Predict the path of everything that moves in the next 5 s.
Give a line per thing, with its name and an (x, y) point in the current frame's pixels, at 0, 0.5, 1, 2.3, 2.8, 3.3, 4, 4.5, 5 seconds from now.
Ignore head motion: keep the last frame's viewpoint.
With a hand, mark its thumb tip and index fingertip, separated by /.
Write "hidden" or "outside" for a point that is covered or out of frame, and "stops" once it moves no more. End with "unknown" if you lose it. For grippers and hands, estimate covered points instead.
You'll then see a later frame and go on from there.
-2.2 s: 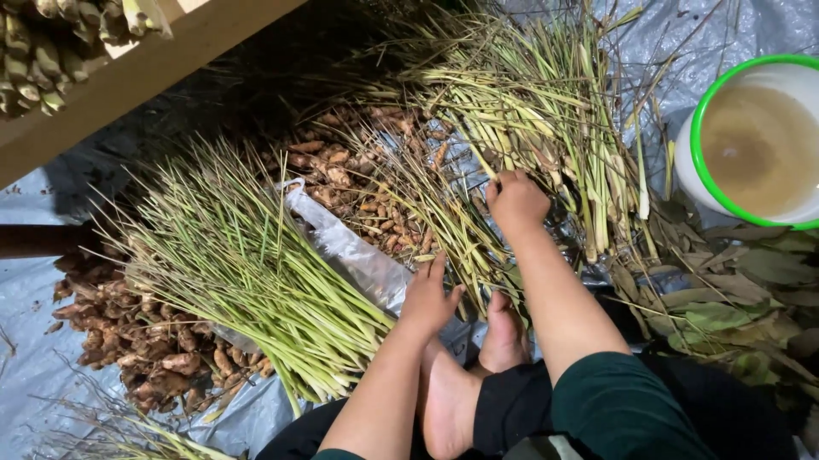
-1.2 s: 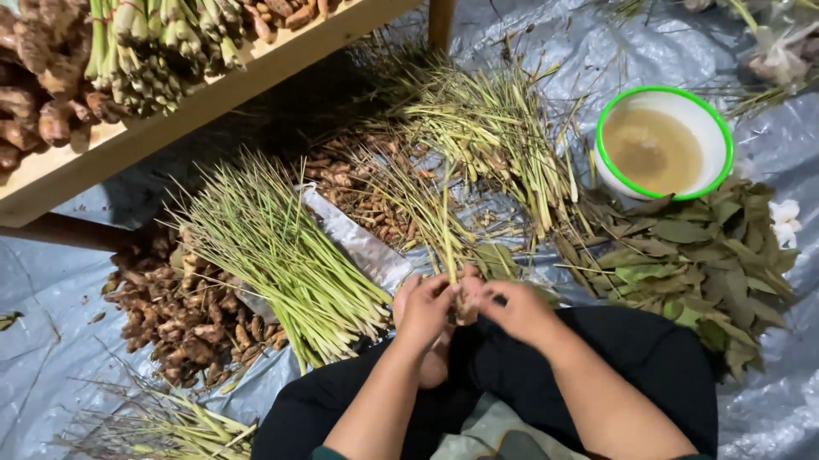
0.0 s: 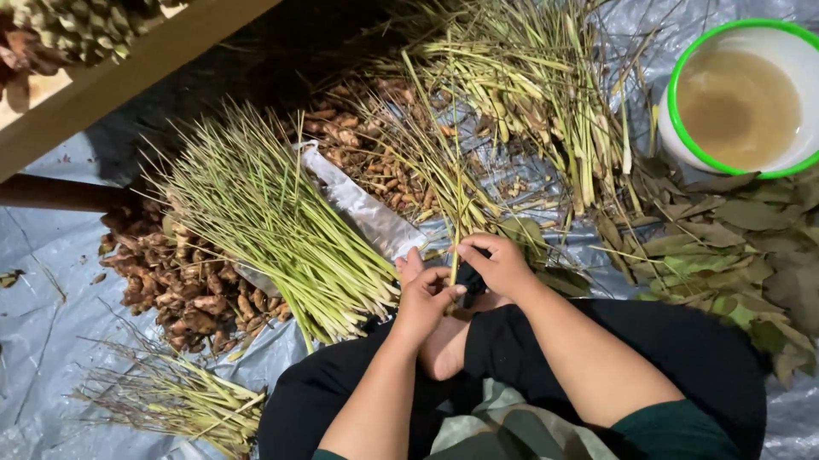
thin pale lemongrass stalk: (458, 204) (441, 203) (449, 192) (432, 208) (424, 207) (408, 200) (401, 189) (372, 197) (307, 255)
black cloth: (471, 275) (468, 278) (467, 277) (472, 282) (471, 280) (464, 282) (462, 284) (464, 291) (484, 264)
left hand: (464, 291)/(457, 275) (452, 280)/(451, 270) (445, 270)/(449, 259) (462, 277)/(457, 271) (451, 266)/(452, 266) (438, 264)/(438, 266) (443, 266)/(434, 251) (439, 260)/(435, 255) (360, 249)/(360, 247)
right hand: (457, 249)/(455, 255) (456, 262)/(454, 258) (460, 249)/(458, 254) (459, 258)/(454, 255) (466, 249)/(463, 255) (450, 271)/(452, 266) (450, 269)/(446, 265) (453, 266)/(453, 268) (491, 225)/(487, 234)

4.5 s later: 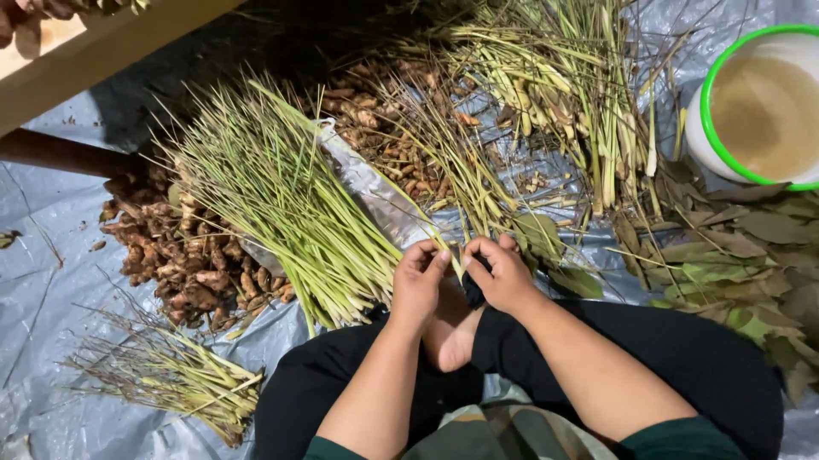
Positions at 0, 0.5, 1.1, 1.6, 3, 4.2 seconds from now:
thin pale lemongrass stalk: (388, 184) (320, 237) (398, 179) (417, 177) (377, 218) (365, 198)
black cloth: (473, 284) (495, 259) (510, 246) (478, 278) stops
left hand: (451, 252)/(447, 246) (372, 234)/(373, 233) (450, 258)/(446, 236) (448, 254)/(444, 238) (442, 250)/(437, 253) (444, 249)/(433, 241)
right hand: (464, 259)/(464, 261) (504, 221)/(500, 229) (510, 216)/(528, 195) (466, 266)/(463, 259) (479, 243)/(477, 254) (458, 258)/(459, 251)

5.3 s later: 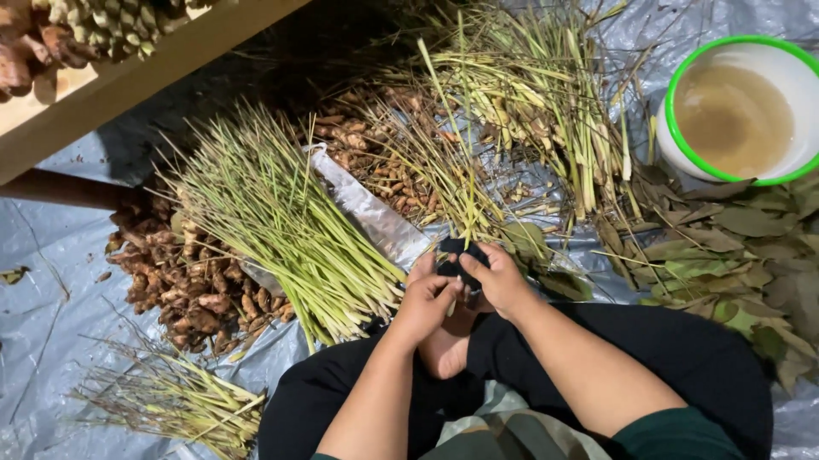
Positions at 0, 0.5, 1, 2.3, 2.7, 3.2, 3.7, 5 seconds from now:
thin pale lemongrass stalk: (470, 204) (489, 232) (493, 245) (443, 226) (469, 237) (472, 255) (440, 226) (481, 236)
black cloth: (461, 259) (491, 238) (505, 233) (522, 211) (459, 269) (563, 200) (515, 201) (490, 215)
left hand: (458, 285)/(464, 283) (477, 311)/(475, 304) (478, 312)/(475, 311) (456, 290)/(448, 287) (463, 294)/(451, 293) (456, 305)/(449, 302) (453, 283)/(443, 282) (456, 291)/(443, 290)
right hand: (459, 251)/(460, 260) (482, 229)/(487, 234) (503, 219)/(503, 224) (534, 197)/(530, 195) (448, 256)/(463, 275) (595, 181)/(576, 193) (521, 203)/(529, 178) (492, 226)/(495, 220)

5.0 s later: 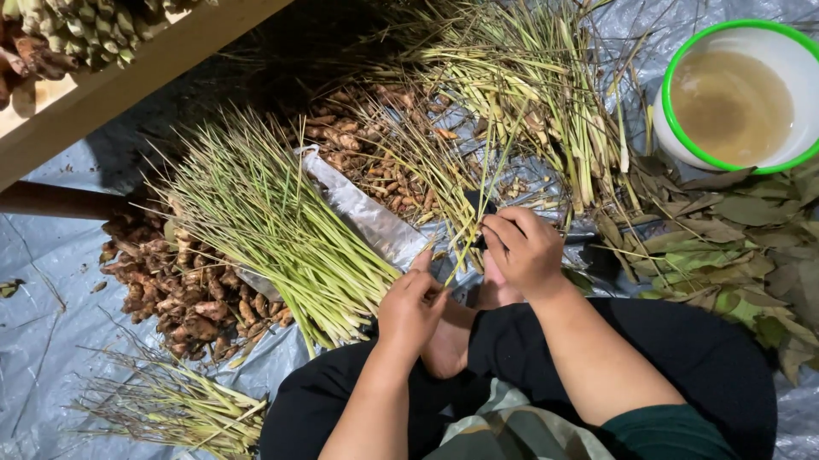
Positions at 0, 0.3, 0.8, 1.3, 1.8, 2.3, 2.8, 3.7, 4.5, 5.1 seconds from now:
thin pale lemongrass stalk: (473, 236) (478, 240) (445, 230) (465, 264) (508, 266) (386, 239) (321, 239) (305, 234) (239, 276) hidden
black cloth: (481, 215) (491, 245) (491, 224) (467, 248) (580, 197) (392, 314) (358, 328) (385, 319) (407, 276) (433, 293)
left hand: (450, 293)/(436, 292) (449, 295)/(439, 297) (452, 285)/(446, 282) (457, 307)/(459, 303) (455, 333)/(461, 327) (426, 266)/(419, 263) (379, 265)/(378, 271) (386, 267)/(383, 264) (311, 274)/(283, 274) (428, 290)/(424, 277)
right hand: (484, 226)/(487, 219) (484, 232)/(487, 231) (511, 197)/(509, 189) (478, 232)/(475, 241) (614, 174)/(593, 180) (435, 266)/(446, 275) (419, 302)/(430, 302) (429, 295)/(440, 309) (453, 252)/(454, 229) (507, 224)/(503, 215)

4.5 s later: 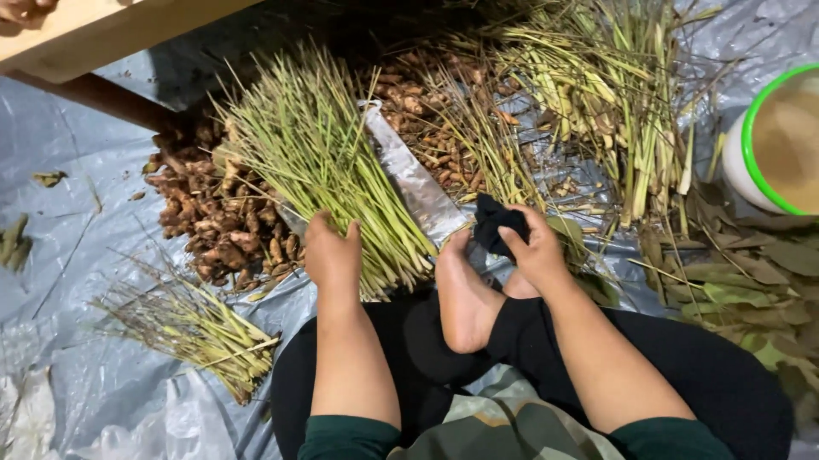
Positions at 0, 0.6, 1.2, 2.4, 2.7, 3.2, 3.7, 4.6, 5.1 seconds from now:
black cloth: (498, 226) (555, 238) (569, 246) (534, 244) stops
leafy green lemongrass stalk: hidden hidden (654, 139) (696, 106) (487, 165) (438, 139) (509, 175) (529, 198) (539, 197)
pale yellow-green lemongrass stalk: hidden hidden (675, 143) (777, 127) (586, 146) (628, 120) (629, 167) stops
left hand: (356, 221)/(328, 216) (467, 261)/(466, 248) (464, 278)/(463, 249) (482, 253)/(476, 231) (524, 268)/(524, 248) (461, 224)/(474, 218) (508, 269)/(509, 247) (517, 286)/(516, 265) (517, 286)/(516, 268)
right hand: (500, 230)/(506, 208) (563, 213)/(560, 204) (630, 210)/(648, 207) (676, 189)/(677, 181) (547, 262)/(539, 266) (607, 216)/(604, 203) (525, 238)/(514, 230) (533, 238)/(527, 239) (530, 238)/(527, 243)

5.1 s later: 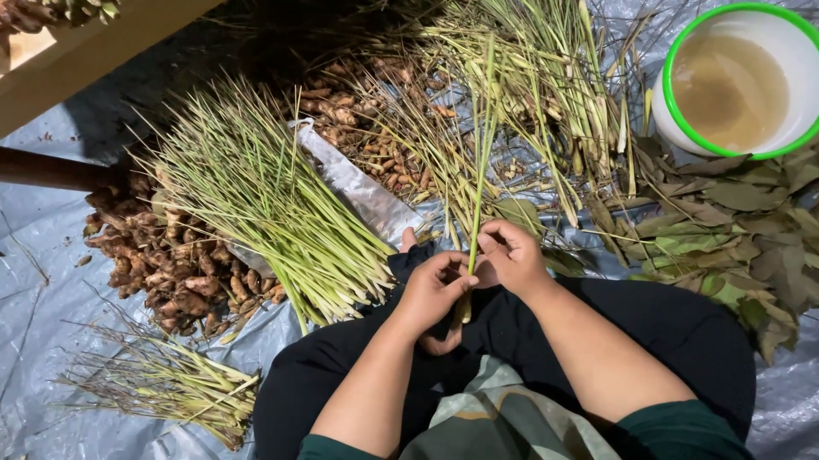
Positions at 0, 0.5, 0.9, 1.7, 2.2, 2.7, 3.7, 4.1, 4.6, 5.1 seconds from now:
leafy green lemongrass stalk: (480, 192) (471, 195) (444, 197) (364, 198) (379, 174) (462, 183) (490, 188) (489, 190) (484, 197) (456, 188)
dry brown lemongrass leaf strip: hidden hidden hidden hidden hidden hidden hidden hidden (598, 311) (610, 215)
left hand: (476, 283)/(472, 265) (476, 280)/(465, 270) (465, 266)/(458, 265) (406, 238)/(405, 219) (449, 257)/(449, 236) (471, 275)/(470, 248) (478, 287)/(472, 265) (474, 285)/(469, 265) (471, 281)/(470, 265) (458, 267)/(464, 249)
right hand: (478, 234)/(476, 239) (475, 244)/(477, 251) (469, 253)/(466, 248) (451, 271)/(446, 251) (462, 250)/(457, 257) (476, 236)/(470, 230) (492, 225)/(496, 203) (488, 234)/(488, 223) (483, 235)/(481, 229) (549, 189)/(540, 193)

